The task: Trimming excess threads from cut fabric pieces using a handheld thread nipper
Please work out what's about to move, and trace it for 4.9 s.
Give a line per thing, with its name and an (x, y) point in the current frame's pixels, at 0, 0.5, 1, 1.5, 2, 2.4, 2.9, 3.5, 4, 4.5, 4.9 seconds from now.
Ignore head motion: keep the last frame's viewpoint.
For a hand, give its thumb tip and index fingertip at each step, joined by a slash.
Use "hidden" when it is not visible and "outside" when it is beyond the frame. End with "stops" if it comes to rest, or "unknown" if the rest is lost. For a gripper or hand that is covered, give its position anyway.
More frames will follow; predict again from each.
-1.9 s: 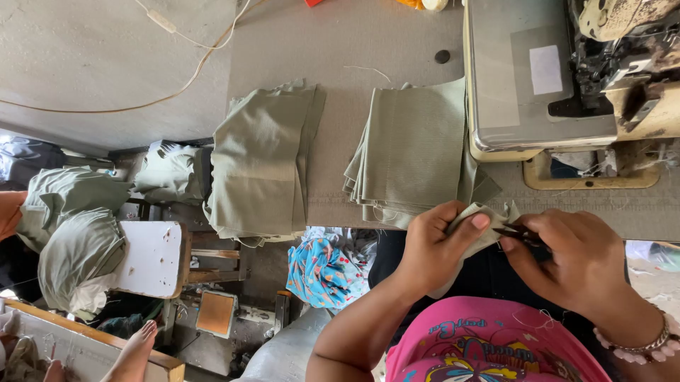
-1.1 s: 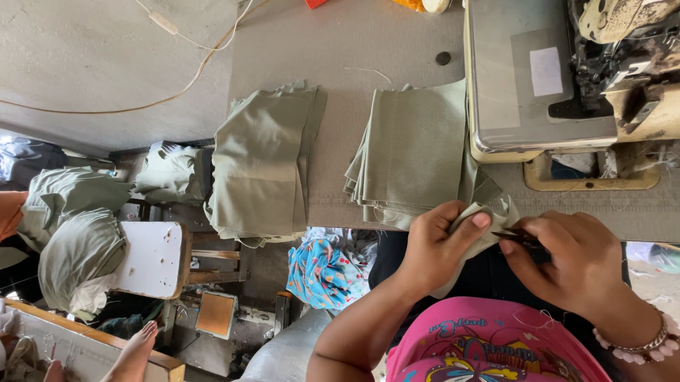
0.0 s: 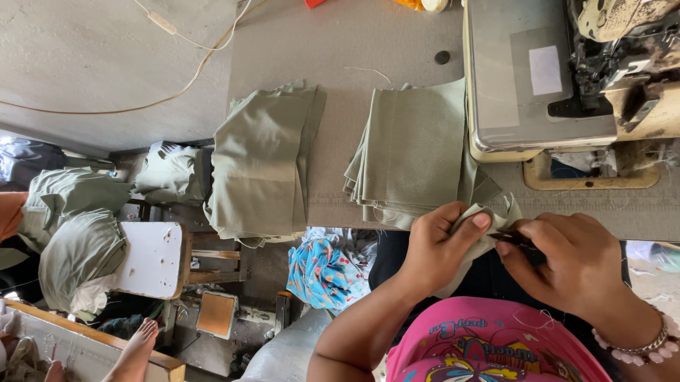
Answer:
black thread nipper: (517, 240) (535, 253) (515, 240) (515, 243) (514, 248) (534, 236) (561, 233) (525, 239) (525, 240) (533, 253) (522, 242)
sage green fabric piece: (483, 230) (490, 228) (483, 234) (484, 234) (483, 237) (489, 234) (498, 229) (482, 234) stops
left hand: (487, 216)/(453, 240) (486, 214)/(456, 234) (486, 215)/(455, 239) (484, 213)/(457, 237) (490, 216)/(459, 240) (493, 220)/(462, 241) (498, 226)/(462, 241) (487, 215)/(458, 238) stops
right hand: (503, 241)/(517, 234) (511, 253)/(522, 244) (504, 240)/(515, 234) (504, 244)/(517, 238) (498, 250)/(513, 239) (504, 246)/(505, 231) (523, 231)/(529, 237) (512, 240)/(524, 230) (510, 242)/(524, 233) (513, 255)/(524, 236) (507, 243)/(521, 234)

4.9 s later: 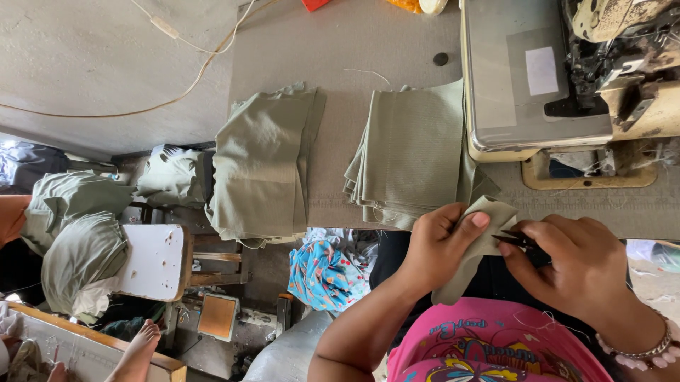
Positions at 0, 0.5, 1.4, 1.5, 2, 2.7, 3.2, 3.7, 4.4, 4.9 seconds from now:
black thread nipper: (521, 241) (521, 242) (534, 262) (553, 273) (518, 244) (524, 267) (500, 314) (543, 252) (559, 258) (603, 228)
sage green fabric piece: (482, 236) (483, 236) (491, 234) (490, 232) (486, 235) (501, 234) (495, 229) (489, 227) (487, 234) (493, 248)
left hand: (485, 215)/(450, 237) (486, 216)/(454, 240) (487, 215)/(451, 237) (486, 214)/(449, 235) (489, 216)/(453, 238) (499, 220)/(462, 242) (495, 211)/(463, 233) (490, 213)/(455, 235) (495, 219)/(463, 240) (497, 226)/(467, 246)
right hand: (506, 242)/(520, 233) (505, 245)/(517, 235) (517, 267)/(530, 251) (527, 274)/(539, 257) (504, 243)/(517, 236) (500, 256)/(515, 254) (489, 314)/(504, 299) (515, 250)/(508, 255) (524, 257)/(521, 270) (575, 232)/(597, 244)

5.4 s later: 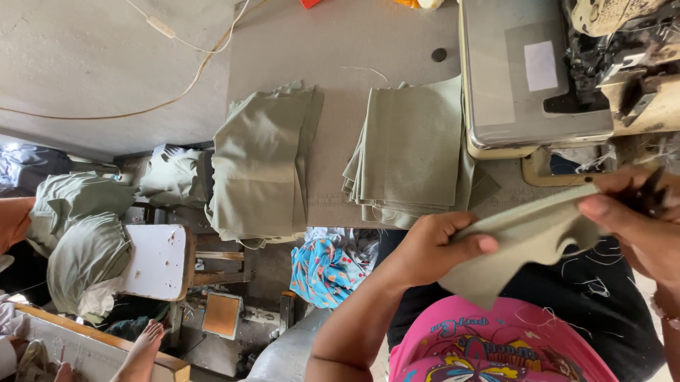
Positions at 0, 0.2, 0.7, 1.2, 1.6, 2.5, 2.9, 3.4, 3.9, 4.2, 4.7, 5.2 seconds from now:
black thread nipper: (644, 197) (584, 219) (520, 243) (522, 244) (522, 243) (522, 249) (518, 246) (539, 267) (517, 250) (518, 251) (523, 264) (512, 256)
sage green fabric piece: (515, 239) (481, 232) (478, 236) (481, 237) stops
left hand: (495, 244)/(459, 248) (482, 214)/(458, 236) (483, 215)/(452, 237) (485, 215)/(455, 238) (487, 216)/(454, 239) (491, 217)/(460, 240) (486, 215)/(454, 237) (487, 213)/(456, 236) (493, 217)/(458, 240) (487, 213)/(454, 237) stops
right hand: (587, 206)/(593, 200) (549, 228)/(568, 186) (508, 248)/(514, 234) (508, 248)/(518, 236) (510, 248)/(517, 236) (503, 252)/(515, 240) (502, 250)/(513, 242) (512, 267)/(524, 258) (499, 252)/(511, 244) (501, 252)/(513, 246) (502, 268)/(515, 259) (494, 258)/(509, 249)

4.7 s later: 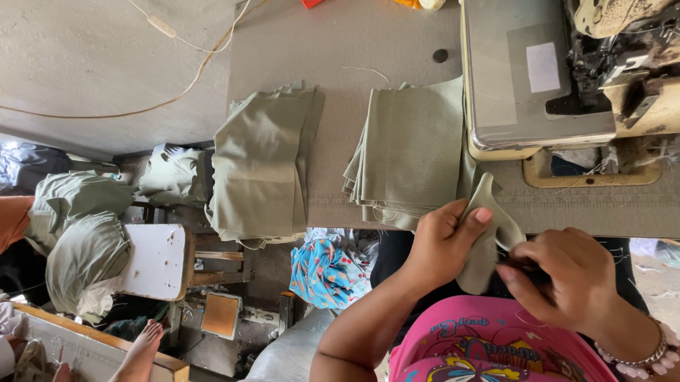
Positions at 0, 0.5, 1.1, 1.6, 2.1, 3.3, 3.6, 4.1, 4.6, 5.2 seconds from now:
black thread nipper: (523, 264) (511, 257) (559, 251) (534, 249) (520, 241) (518, 243) (519, 243) (520, 248) stops
right hand: (501, 268)/(514, 259) (494, 258)/(508, 249) (514, 250)/(532, 215) (514, 251)/(516, 233) (505, 247)/(511, 235) (503, 246)/(511, 238) (506, 248)/(512, 237) (503, 248)/(513, 241) stops

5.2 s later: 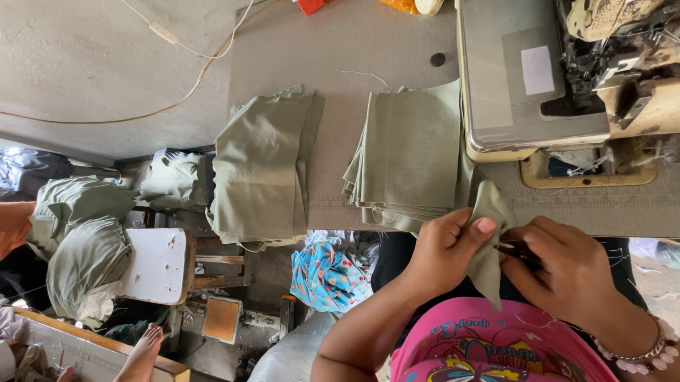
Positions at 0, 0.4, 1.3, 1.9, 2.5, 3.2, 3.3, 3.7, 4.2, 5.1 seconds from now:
black thread nipper: (518, 250) (519, 249) (515, 249) (567, 265) (544, 265) (561, 299) (592, 254) (515, 266) (532, 287) (569, 209)
sage green fabric piece: (488, 245) (485, 243) (483, 242) (491, 241) (491, 253) (494, 243) (489, 236) (481, 234) (491, 251) (511, 223)
left hand: (490, 222)/(456, 243) (487, 218)/(457, 241) (486, 219)/(454, 243) (489, 219)/(452, 240) (495, 224)/(465, 247) (497, 221)/(465, 245) (478, 212)/(456, 240) (480, 213)/(457, 241) (495, 222)/(480, 249) (483, 249)/(473, 238)
right hand: (507, 250)/(509, 244) (501, 249)/(510, 242) (503, 249)/(513, 245) (529, 264)/(533, 251) (511, 259)/(508, 268) (525, 277)/(532, 289) (543, 250)/(531, 248) (511, 251)/(494, 236) (502, 278)/(509, 290) (536, 221)/(532, 200)

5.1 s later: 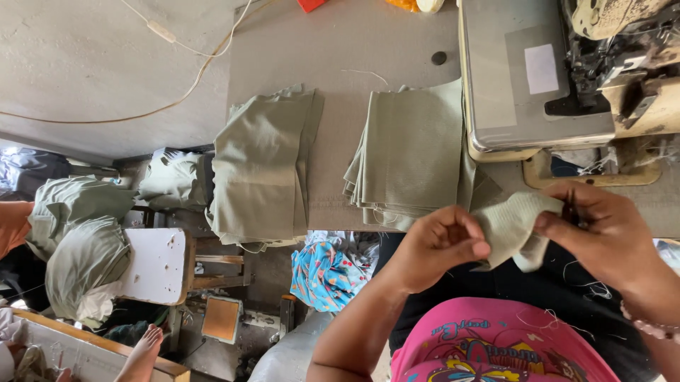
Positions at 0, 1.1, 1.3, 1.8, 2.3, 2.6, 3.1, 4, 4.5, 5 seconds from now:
black thread nipper: (572, 210) (614, 151) (490, 74) (389, 98) (567, 215) (534, 242) (514, 252) (488, 248) (478, 248) (565, 240)
sage green fabric piece: (514, 225) (499, 198) (399, 173) (314, 148) (254, 176) stops
sage green fabric piece: (412, 147) (412, 147) (412, 147) (412, 147) (430, 154) (427, 190) (418, 196) (462, 247) (457, 255) (478, 248)
left hand: (486, 251)/(475, 240) (397, 252)/(392, 243) (316, 214)/(322, 176) (353, 227)/(329, 197) (441, 212)/(432, 202) (437, 246)/(426, 245) (375, 183)/(372, 184) (462, 220)/(425, 243) (466, 218)/(435, 243) (479, 237)/(476, 242)
right hand: (539, 222)/(534, 201) (562, 176)/(556, 182) (468, 97)/(461, 91) (397, 109)/(376, 81) (525, 219)/(518, 197) (503, 244)/(494, 234) (489, 261)/(486, 229) (481, 258)/(492, 247) (476, 259)/(486, 253) (513, 249)/(527, 203)

